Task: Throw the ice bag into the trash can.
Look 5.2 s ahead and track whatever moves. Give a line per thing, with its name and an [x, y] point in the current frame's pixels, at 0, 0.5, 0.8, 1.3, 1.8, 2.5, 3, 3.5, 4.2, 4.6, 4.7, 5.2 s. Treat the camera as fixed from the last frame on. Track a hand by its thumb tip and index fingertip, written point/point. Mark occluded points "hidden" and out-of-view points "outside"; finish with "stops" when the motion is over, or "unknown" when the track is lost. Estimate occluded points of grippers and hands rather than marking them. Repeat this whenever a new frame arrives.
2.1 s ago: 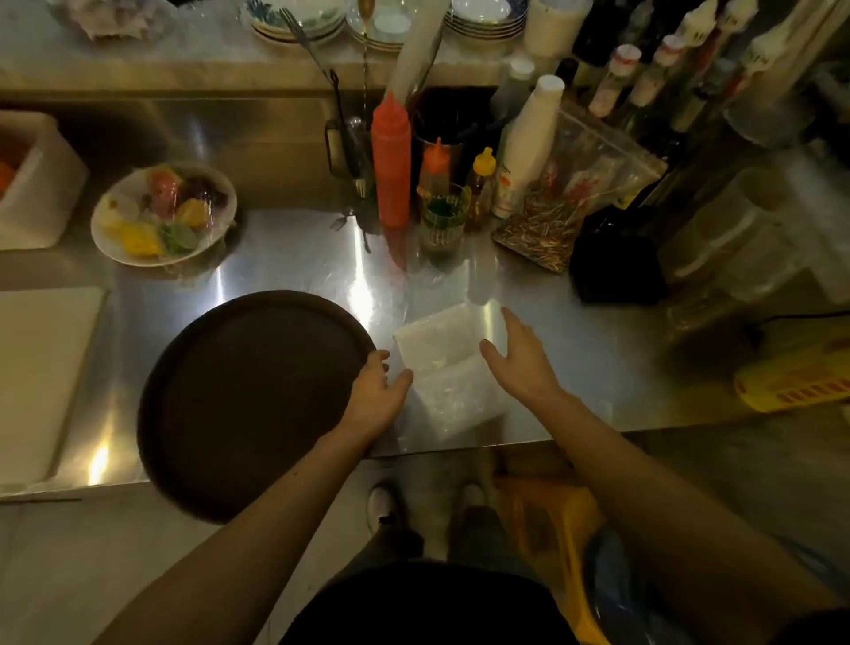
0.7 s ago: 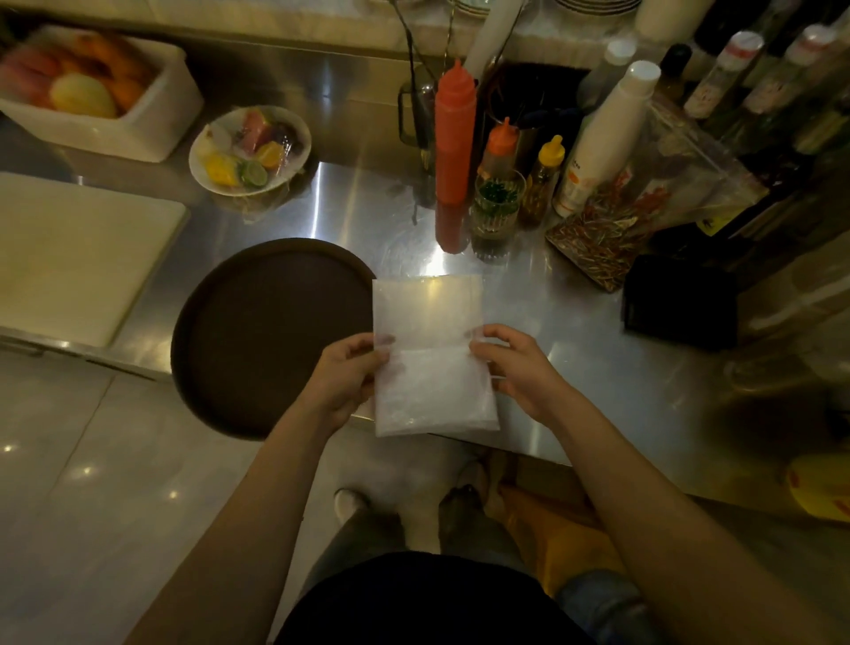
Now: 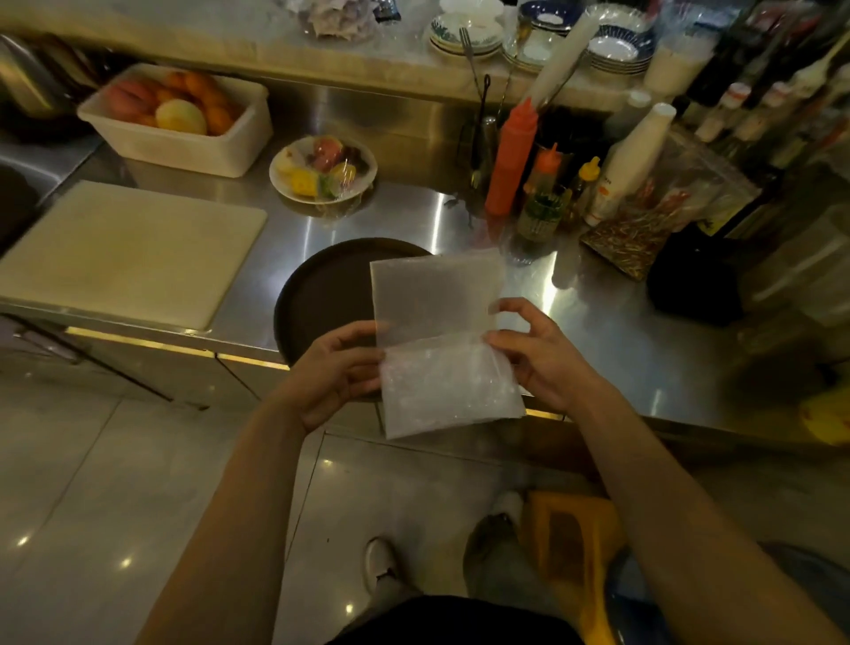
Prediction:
translucent plastic ice bag: [444, 343] [478, 362] [498, 349] [499, 324] [508, 293] [519, 303] [498, 314] [419, 314] [55, 432] outside outside outside
left hand: [382, 355]/[396, 331] [398, 314]/[420, 313] [457, 338]/[455, 320] [460, 324]/[451, 288] [499, 319]/[476, 282] [481, 295]/[479, 275] [463, 283]/[459, 270] [363, 319]/[359, 305] outside outside outside outside
right hand: [485, 336]/[485, 311] [536, 322]/[530, 318] [551, 305]/[542, 303] [535, 314]/[538, 277] [531, 317]/[549, 248] [561, 265]/[559, 254] [556, 265]/[544, 262] [466, 298]/[471, 267] [136, 389]/[116, 348] outside outside outside

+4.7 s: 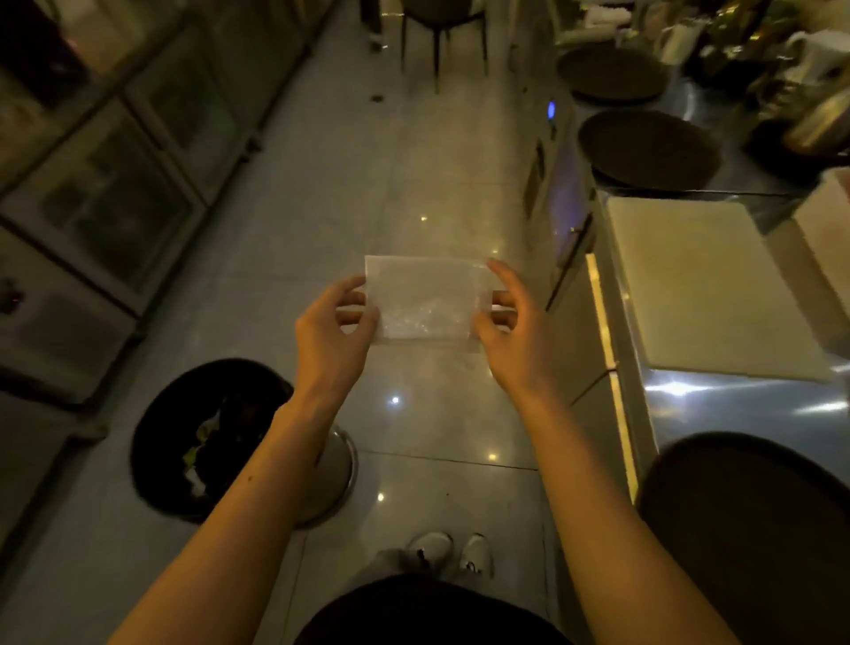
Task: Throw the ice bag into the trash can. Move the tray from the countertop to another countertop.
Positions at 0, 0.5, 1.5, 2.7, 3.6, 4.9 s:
translucent plastic ice bag: [425, 299] [244, 429] [103, 471] [139, 424] [115, 456] hidden
left hand: [375, 303]/[368, 276] [204, 463]/[180, 424] [106, 506]/[76, 478] [134, 433]/[115, 420] [190, 352]/[201, 329] [740, 534]/[742, 487]
right hand: [482, 305]/[490, 262] [309, 416]/[292, 383] [171, 450]/[163, 417] [176, 400]/[185, 375] [247, 341]/[274, 315] outside

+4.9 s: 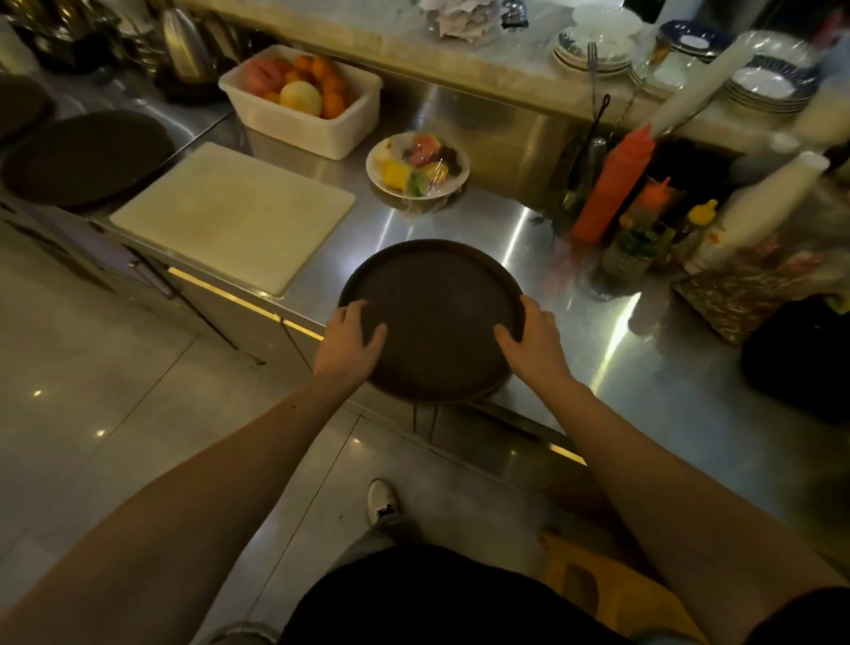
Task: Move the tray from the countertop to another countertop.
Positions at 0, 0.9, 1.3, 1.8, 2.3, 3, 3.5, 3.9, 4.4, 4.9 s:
round brown serving tray: [433, 319] [438, 321] [436, 300] [339, 267] [127, 280] [47, 205] [30, 159] outside [43, 157] [79, 157]
left hand: [383, 325]/[363, 302] [385, 320]/[341, 307] [377, 299]/[328, 289] [269, 288]/[200, 289] [34, 320]/outside outside outside outside outside [21, 155]/outside
right hand: [494, 325]/[519, 296] [499, 321]/[538, 297] [496, 285]/[525, 266] [396, 238]/[421, 210] [193, 234]/[227, 195] [111, 164]/[145, 136] [87, 128]/[122, 107] [47, 133]/[90, 116] [85, 138]/[125, 125] [119, 143]/[160, 139]

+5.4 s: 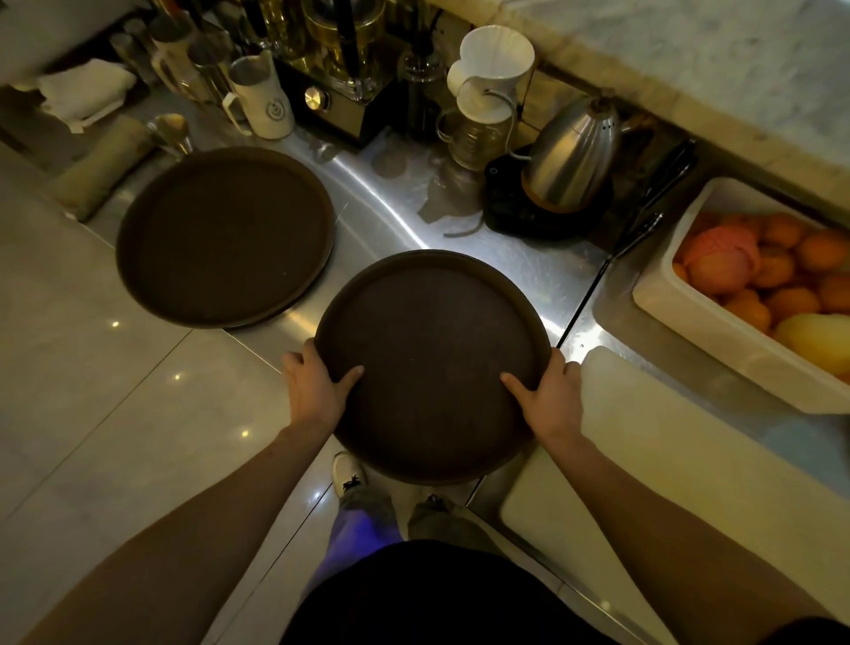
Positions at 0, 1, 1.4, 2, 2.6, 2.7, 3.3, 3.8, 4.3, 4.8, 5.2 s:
round brown serving tray: [432, 367] [429, 366] [428, 364] [429, 362] [390, 343] [364, 338] [188, 321] [183, 280] [212, 237] [223, 236] [224, 235]
left hand: [361, 368]/[316, 341] [357, 353]/[316, 333] [355, 345]/[316, 335] [354, 351]/[313, 333] [297, 347]/[240, 325] [270, 347]/[211, 328] [86, 332]/[29, 316] [95, 280]/[51, 264] [132, 236]/[94, 219] [146, 233]/[115, 216] [149, 234]/[116, 215]
right hand: [503, 371]/[545, 353] [503, 376]/[542, 353] [505, 378]/[545, 354] [506, 374]/[547, 347] [473, 343]/[515, 300] [452, 336]/[493, 290] [274, 309]/[322, 267] [252, 270]/[308, 265] [282, 236]/[323, 236] [294, 243]/[334, 239] [295, 245]/[335, 241]

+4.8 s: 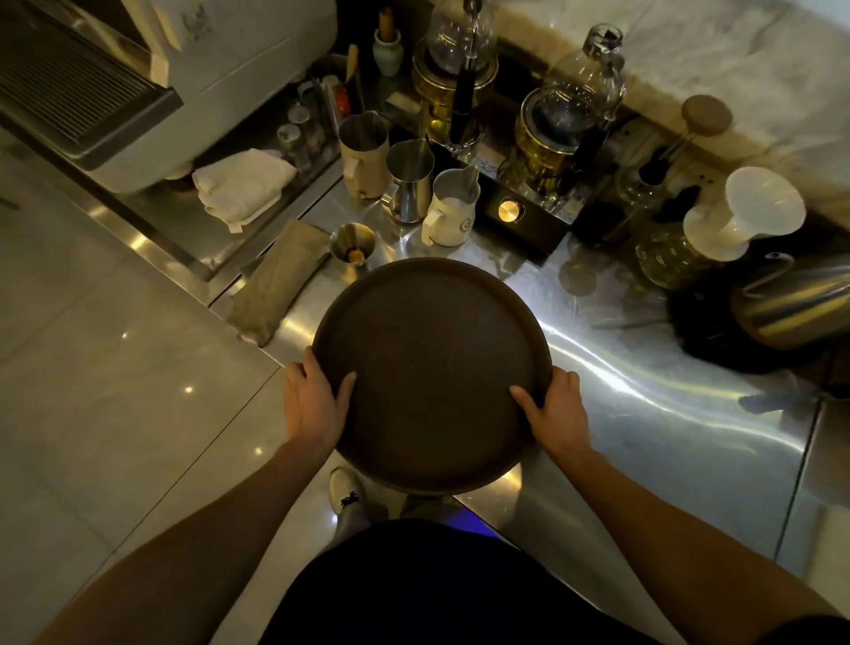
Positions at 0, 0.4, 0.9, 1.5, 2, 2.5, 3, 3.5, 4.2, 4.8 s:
round brown serving tray: [432, 375] [432, 373] [432, 374] [430, 382] [417, 404] [389, 409] [434, 362] [660, 95] outside outside
left hand: [353, 373]/[312, 349] [355, 374]/[314, 349] [355, 376]/[316, 353] [373, 379]/[323, 334] [347, 397]/[299, 338] [301, 389]/[258, 307] [260, 279]/[168, 110] outside outside outside
right hand: [512, 386]/[543, 374] [512, 387]/[543, 376] [508, 388]/[539, 372] [499, 392]/[549, 366] [499, 423]/[549, 391] [501, 451]/[577, 409] [672, 430]/outside unknown

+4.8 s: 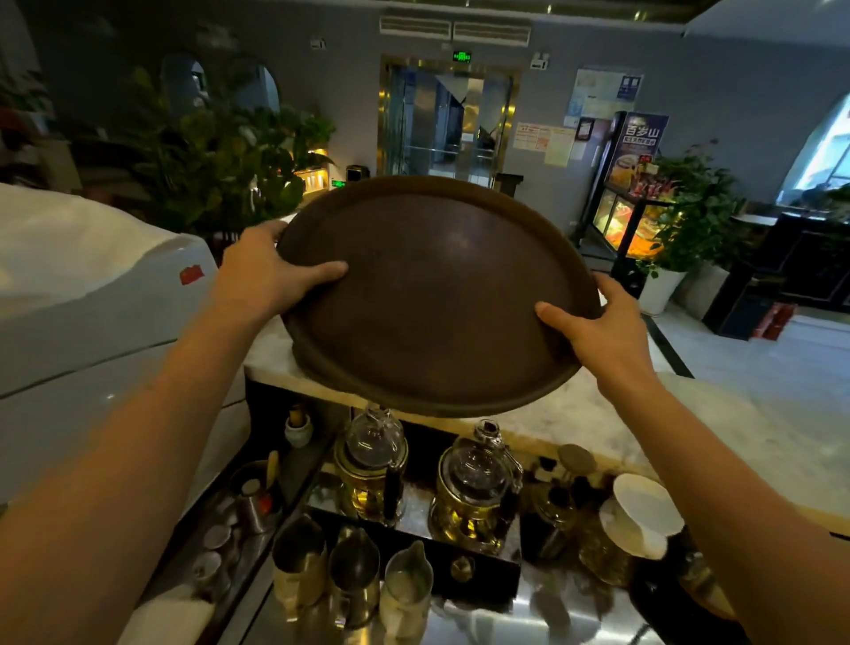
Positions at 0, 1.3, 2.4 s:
round brown serving tray: [437, 294] [371, 345] [368, 340]
left hand: [350, 257]/[305, 226] [295, 328]/[293, 328] [324, 319]/[306, 312]
right hand: [536, 297]/[579, 266] [436, 339]/[443, 337] [419, 339]/[432, 330]

